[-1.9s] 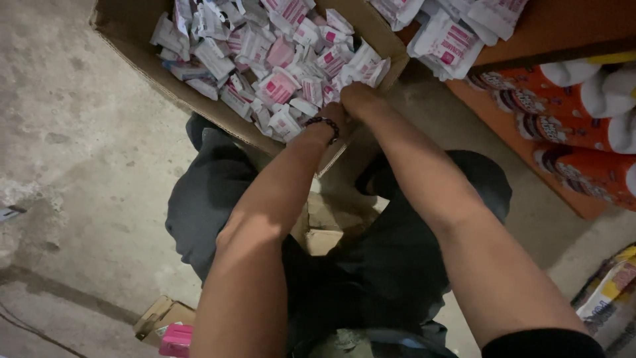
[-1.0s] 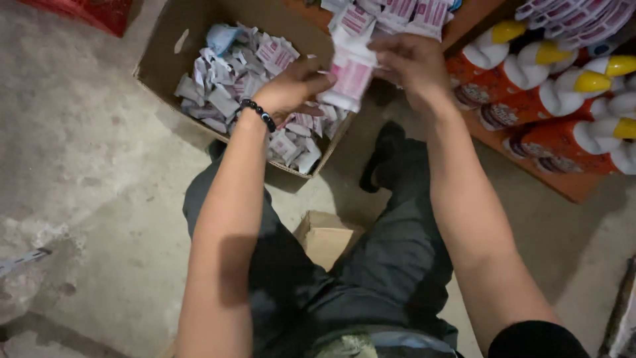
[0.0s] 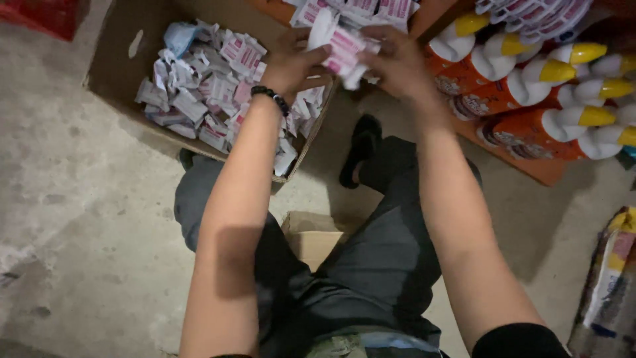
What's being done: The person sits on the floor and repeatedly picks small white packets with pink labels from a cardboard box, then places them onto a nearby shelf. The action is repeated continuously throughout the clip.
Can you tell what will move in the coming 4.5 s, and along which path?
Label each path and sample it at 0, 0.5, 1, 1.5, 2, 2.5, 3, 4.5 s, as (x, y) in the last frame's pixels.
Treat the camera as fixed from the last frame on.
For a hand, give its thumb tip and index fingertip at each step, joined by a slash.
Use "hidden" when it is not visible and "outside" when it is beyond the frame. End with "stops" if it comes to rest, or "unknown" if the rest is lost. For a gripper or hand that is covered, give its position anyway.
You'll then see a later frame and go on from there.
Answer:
white packet with pink label: (341, 48) (345, 38) (363, 26) (351, 36) (371, 25) (377, 14) (376, 11) (367, 8)
left hand: (328, 49)/(317, 35) (330, 35)/(321, 15) (341, 42)/(337, 30) (341, 50)/(338, 41) (355, 43)/(348, 28) (365, 37)/(354, 17) (365, 37)/(346, 10) (246, 116)/(244, 119)
right hand: (359, 56)/(363, 32) (376, 37)/(379, 13) (388, 17)/(385, 3) (374, 45)/(372, 30) (373, 52)/(380, 28) (372, 62)/(386, 22) (382, 47)/(380, 25) (267, 140)/(266, 130)

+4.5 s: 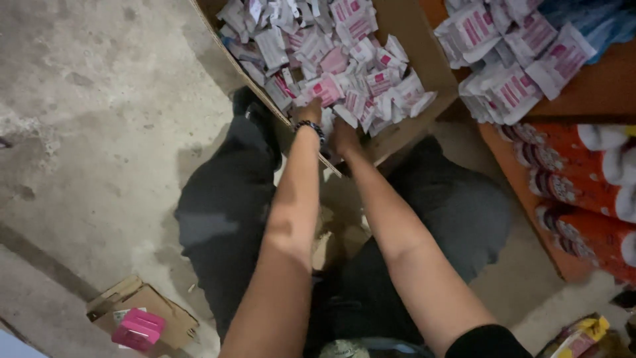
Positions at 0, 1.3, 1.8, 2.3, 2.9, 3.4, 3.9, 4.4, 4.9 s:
white packet with pink label: hidden (434, 25) (466, 27) (484, 20) outside outside outside outside outside
left hand: (319, 98)/(313, 99) outside (433, 3)/(432, 12) outside/(465, 7) outside outside outside outside outside
right hand: (330, 133)/(334, 122) (456, 59)/(451, 42) (507, 42)/(497, 24) (539, 12)/(486, 32) (519, 1)/(504, 4) (480, 25)/outside (526, 7)/outside outside outside

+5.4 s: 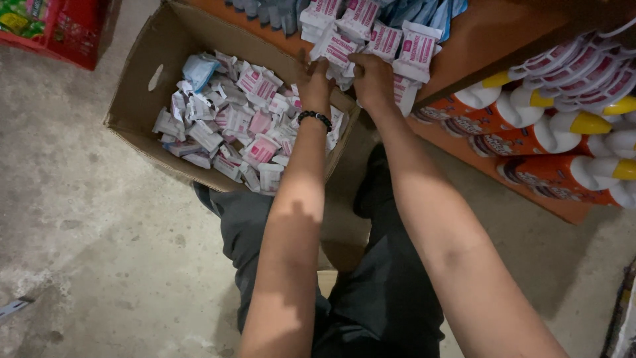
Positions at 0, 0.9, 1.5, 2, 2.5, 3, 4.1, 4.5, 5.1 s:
white packet with pink label: (338, 49) (318, 73) (271, 100) stops
left hand: (324, 58)/(303, 48) (312, 76)/(297, 65) (258, 161)/(245, 147) (256, 159)/(243, 143) (256, 158)/(245, 141) (258, 159)/(246, 143) (259, 160)/(248, 145) (256, 160)/(249, 150) (252, 166)/(249, 162)
right hand: (358, 68)/(350, 56) (336, 66)/(338, 57) (294, 160)/(288, 140) (288, 160)/(282, 140) (287, 161)/(279, 141) (282, 165)/(271, 142) (277, 167)/(267, 147) (277, 166)/(270, 146) (274, 172)/(267, 164)

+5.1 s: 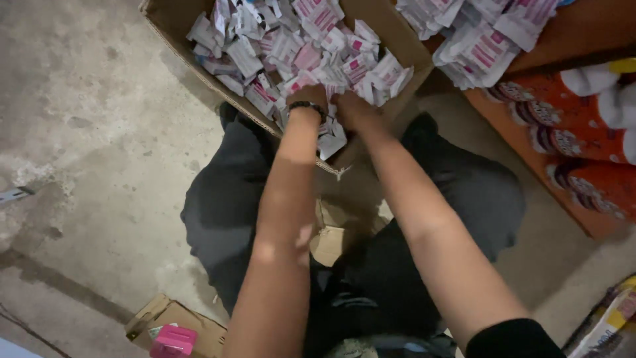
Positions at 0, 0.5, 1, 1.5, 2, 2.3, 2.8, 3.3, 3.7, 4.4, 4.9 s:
white packet with pink label: hidden hidden hidden (368, 42) (414, 33) (411, 22) outside (408, 15) (414, 34) outside outside
left hand: (321, 100)/(317, 95) (327, 111)/(319, 94) (335, 90)/(325, 75) (368, 16)/(359, 10) (388, 4)/(384, 33) outside/(387, 11) (401, 13)/outside (401, 16)/(392, 3) (398, 39)/(396, 21) outside outside
right hand: (338, 114)/(332, 103) (336, 109)/(337, 102) (342, 92)/(350, 83) (384, 25)/(385, 27) (458, 17)/(445, 29) (458, 28)/(449, 3) (449, 13)/outside (428, 24)/(424, 16) (432, 41)/(434, 45) (468, 23)/(475, 7) (479, 5)/outside

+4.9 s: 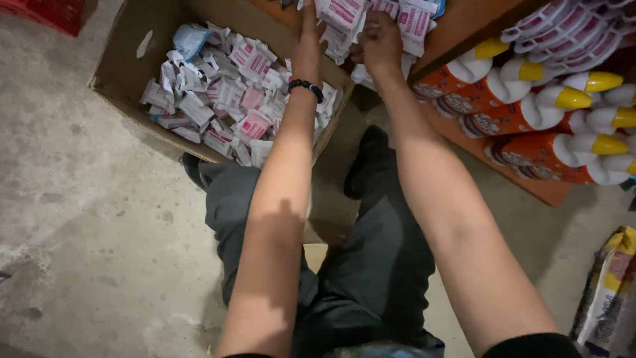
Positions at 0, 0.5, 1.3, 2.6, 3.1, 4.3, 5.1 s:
white packet with pink label: (343, 11) (338, 11) outside stops
white packet with pink label: hidden hidden hidden hidden hidden (259, 83) (298, 57)
left hand: (307, 9)/(304, 3) (306, 9)/(305, 4) (302, 10)/(305, 6) (259, 156)/(257, 158) (261, 155)/(253, 161) (243, 73)/(259, 88) (265, 43)/(274, 41)
right hand: (361, 34)/(365, 15) (358, 37)/(361, 18) (374, 25)/(390, 0) (273, 171)/(272, 154) (273, 179)/(270, 156) (280, 69)/(280, 64) (324, 36)/(306, 52)

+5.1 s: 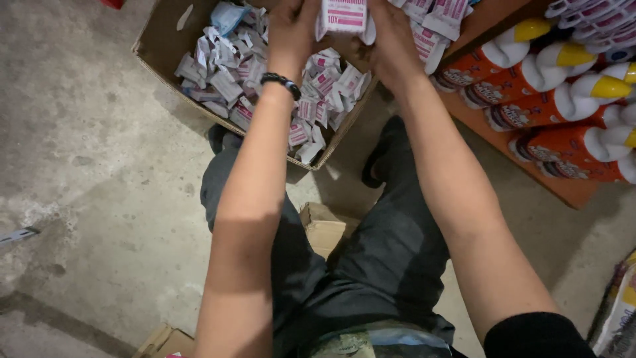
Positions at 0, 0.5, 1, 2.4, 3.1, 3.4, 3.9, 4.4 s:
white packet with pink label: (345, 14) (347, 16) (349, 16) outside outside outside outside outside
left hand: outside outside/(316, 1) outside/(319, 4) outside outside outside outside outside
right hand: outside/(353, 10) outside/(361, 15) outside/(364, 13) outside outside outside outside outside

